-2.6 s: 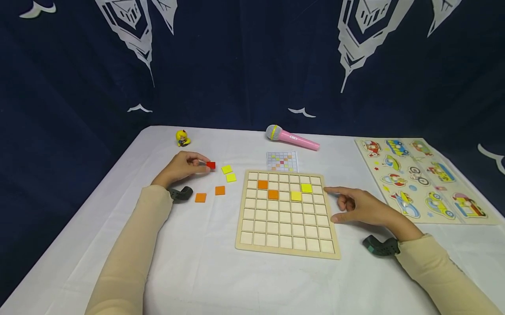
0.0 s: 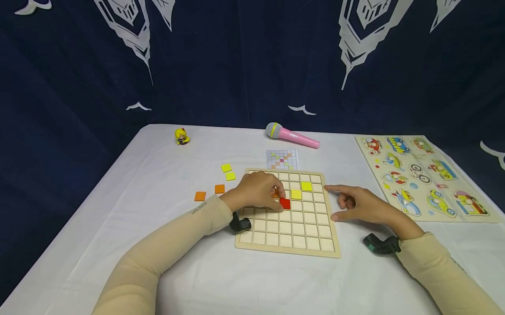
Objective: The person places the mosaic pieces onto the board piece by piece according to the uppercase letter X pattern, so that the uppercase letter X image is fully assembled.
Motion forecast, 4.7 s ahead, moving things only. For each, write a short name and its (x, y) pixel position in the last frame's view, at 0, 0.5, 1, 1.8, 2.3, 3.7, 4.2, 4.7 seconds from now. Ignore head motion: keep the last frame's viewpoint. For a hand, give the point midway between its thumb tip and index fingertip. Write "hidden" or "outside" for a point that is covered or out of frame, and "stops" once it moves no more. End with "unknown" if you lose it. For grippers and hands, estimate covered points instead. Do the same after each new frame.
yellow square tile: (226, 167) (226, 167) (226, 167) (226, 167) (226, 167) (224, 162) (238, 170) (255, 185)
left hand: (288, 205) (284, 202) (263, 181) (228, 163) (229, 166) (227, 165) (241, 173) (258, 187)

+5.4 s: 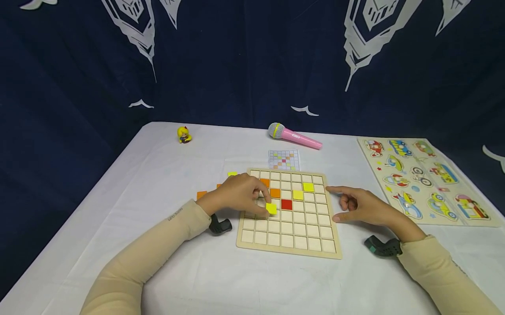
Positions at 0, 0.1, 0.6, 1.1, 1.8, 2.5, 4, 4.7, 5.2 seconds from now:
orange square tile: (201, 194) (201, 194) (201, 194) (201, 194) (201, 194) (201, 194) (206, 192) (227, 189) (249, 192)
left hand: (273, 210) (274, 212) (276, 215) (276, 216) (270, 200) (224, 181) (210, 194) (230, 191) (251, 194)

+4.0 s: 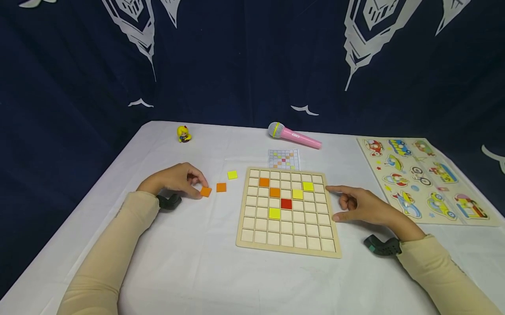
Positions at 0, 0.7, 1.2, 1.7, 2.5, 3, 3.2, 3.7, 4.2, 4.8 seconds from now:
orange square tile: (206, 192) (226, 188) (249, 192) (262, 193) (286, 199) (299, 205) (299, 206) (297, 214) stops
left hand: (210, 193) (229, 191) (251, 194) (264, 195) (289, 200) (302, 207) (302, 209) (301, 217) stops

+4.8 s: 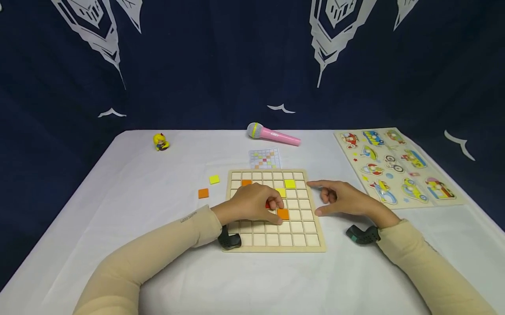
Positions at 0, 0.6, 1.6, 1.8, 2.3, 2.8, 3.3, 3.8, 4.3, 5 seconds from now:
yellow square tile: (214, 179) (214, 179) (214, 179) (214, 179) (214, 179) (211, 177) (210, 174) (224, 179) (236, 195) (245, 213)
left hand: (286, 217) (278, 202) (232, 170) (226, 170) (217, 177) (215, 179) (214, 175) (227, 181) (240, 196) (247, 215)

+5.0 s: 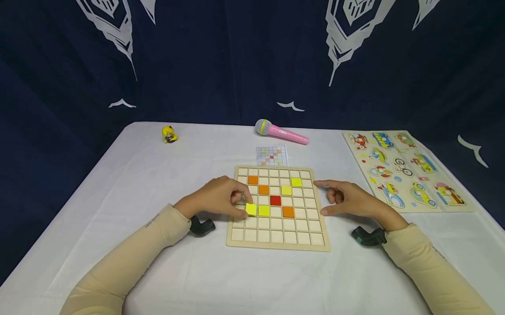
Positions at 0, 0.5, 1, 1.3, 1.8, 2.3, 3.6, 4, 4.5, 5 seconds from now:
yellow square tile: (251, 209) (251, 218) (251, 221) stops
orange square tile: (209, 187) (209, 187) (209, 187) (209, 187) (209, 187) (209, 187) (218, 186) (230, 184) (253, 191) (275, 201)
left hand: (253, 212) (254, 220) (252, 224) (252, 222) (232, 193) (218, 182) (220, 187) (232, 186) (254, 192) (275, 203)

